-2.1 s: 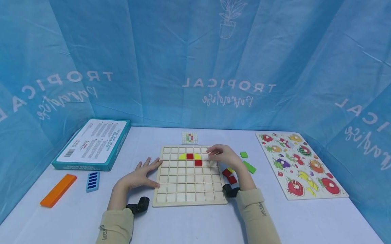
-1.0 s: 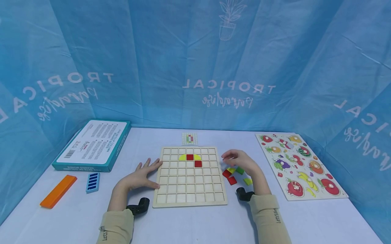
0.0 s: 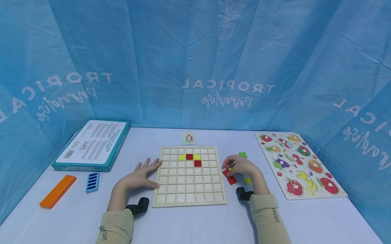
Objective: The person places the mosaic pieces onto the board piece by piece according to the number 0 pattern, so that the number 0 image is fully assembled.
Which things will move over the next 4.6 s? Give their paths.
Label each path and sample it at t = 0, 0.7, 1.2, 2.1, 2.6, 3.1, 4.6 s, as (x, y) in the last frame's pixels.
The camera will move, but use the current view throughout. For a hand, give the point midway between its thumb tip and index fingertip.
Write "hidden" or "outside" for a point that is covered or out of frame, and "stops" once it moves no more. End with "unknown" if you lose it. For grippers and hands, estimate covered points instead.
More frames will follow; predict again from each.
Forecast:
red square tile: (227, 172) (228, 166) (227, 157) (216, 160) (207, 162) (199, 165) (198, 171)
right hand: (221, 171) (222, 166) (221, 156) (210, 157) (204, 159) (196, 163) (197, 166)

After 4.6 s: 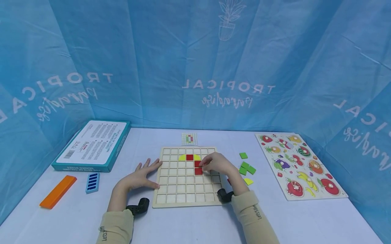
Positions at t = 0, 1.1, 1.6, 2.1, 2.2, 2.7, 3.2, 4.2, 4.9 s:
red square tile: (232, 181) (232, 181) (232, 181) (232, 181) (232, 181) (233, 181) (233, 176) (222, 161) (212, 162)
right hand: (197, 167) (213, 164) (219, 167) (226, 174) (227, 175) (227, 180) (227, 174) (219, 159) (207, 159)

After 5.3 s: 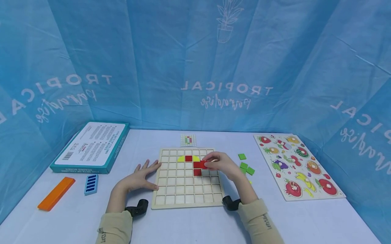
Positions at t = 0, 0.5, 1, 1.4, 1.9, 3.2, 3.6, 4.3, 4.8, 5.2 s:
red square tile: (203, 165) (200, 172) (198, 177) (198, 180) stops
yellow quarter-circle tile: (234, 171) (234, 171) (234, 171) (234, 171) (234, 171) (234, 171) (234, 171) (233, 170) (230, 167) (227, 165)
right hand: (199, 162) (197, 170) (196, 173) (196, 176) (197, 178) (218, 166) (224, 166) (226, 170) (224, 165) (221, 163)

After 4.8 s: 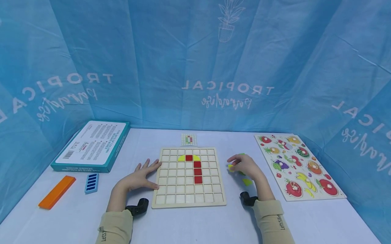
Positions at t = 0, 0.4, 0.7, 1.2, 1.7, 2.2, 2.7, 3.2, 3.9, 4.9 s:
yellow quarter-circle tile: (230, 167) (228, 165) (224, 165) (217, 164) (208, 170) (200, 184) (198, 188) stops
right hand: (225, 165) (222, 163) (219, 161) (212, 161) (205, 167) (198, 179) (198, 183) (197, 184) (200, 180) (227, 163)

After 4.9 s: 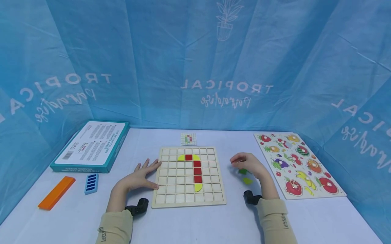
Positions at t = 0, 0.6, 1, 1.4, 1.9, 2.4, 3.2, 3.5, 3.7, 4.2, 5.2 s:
green square tile: (250, 170) (250, 170) (250, 170) (249, 168) (248, 167) (243, 158) (227, 158) (225, 158) (222, 158) (208, 162) (190, 184)
right hand: (227, 162) (238, 163) (240, 167) (243, 167) (242, 166) (238, 155) (223, 155) (221, 155) (218, 156) (203, 159) (187, 180)

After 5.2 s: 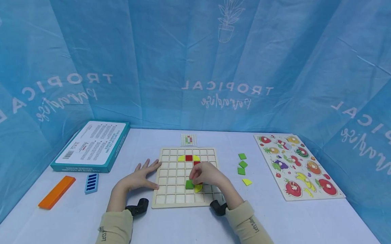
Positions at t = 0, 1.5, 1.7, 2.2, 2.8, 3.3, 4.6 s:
yellow quarter-circle tile: (247, 182) (247, 182) (247, 182) (247, 182) (247, 182) (246, 181) (232, 170)
right hand: (187, 181) (186, 186) (188, 180) (208, 170) (232, 175) (239, 179) (225, 169)

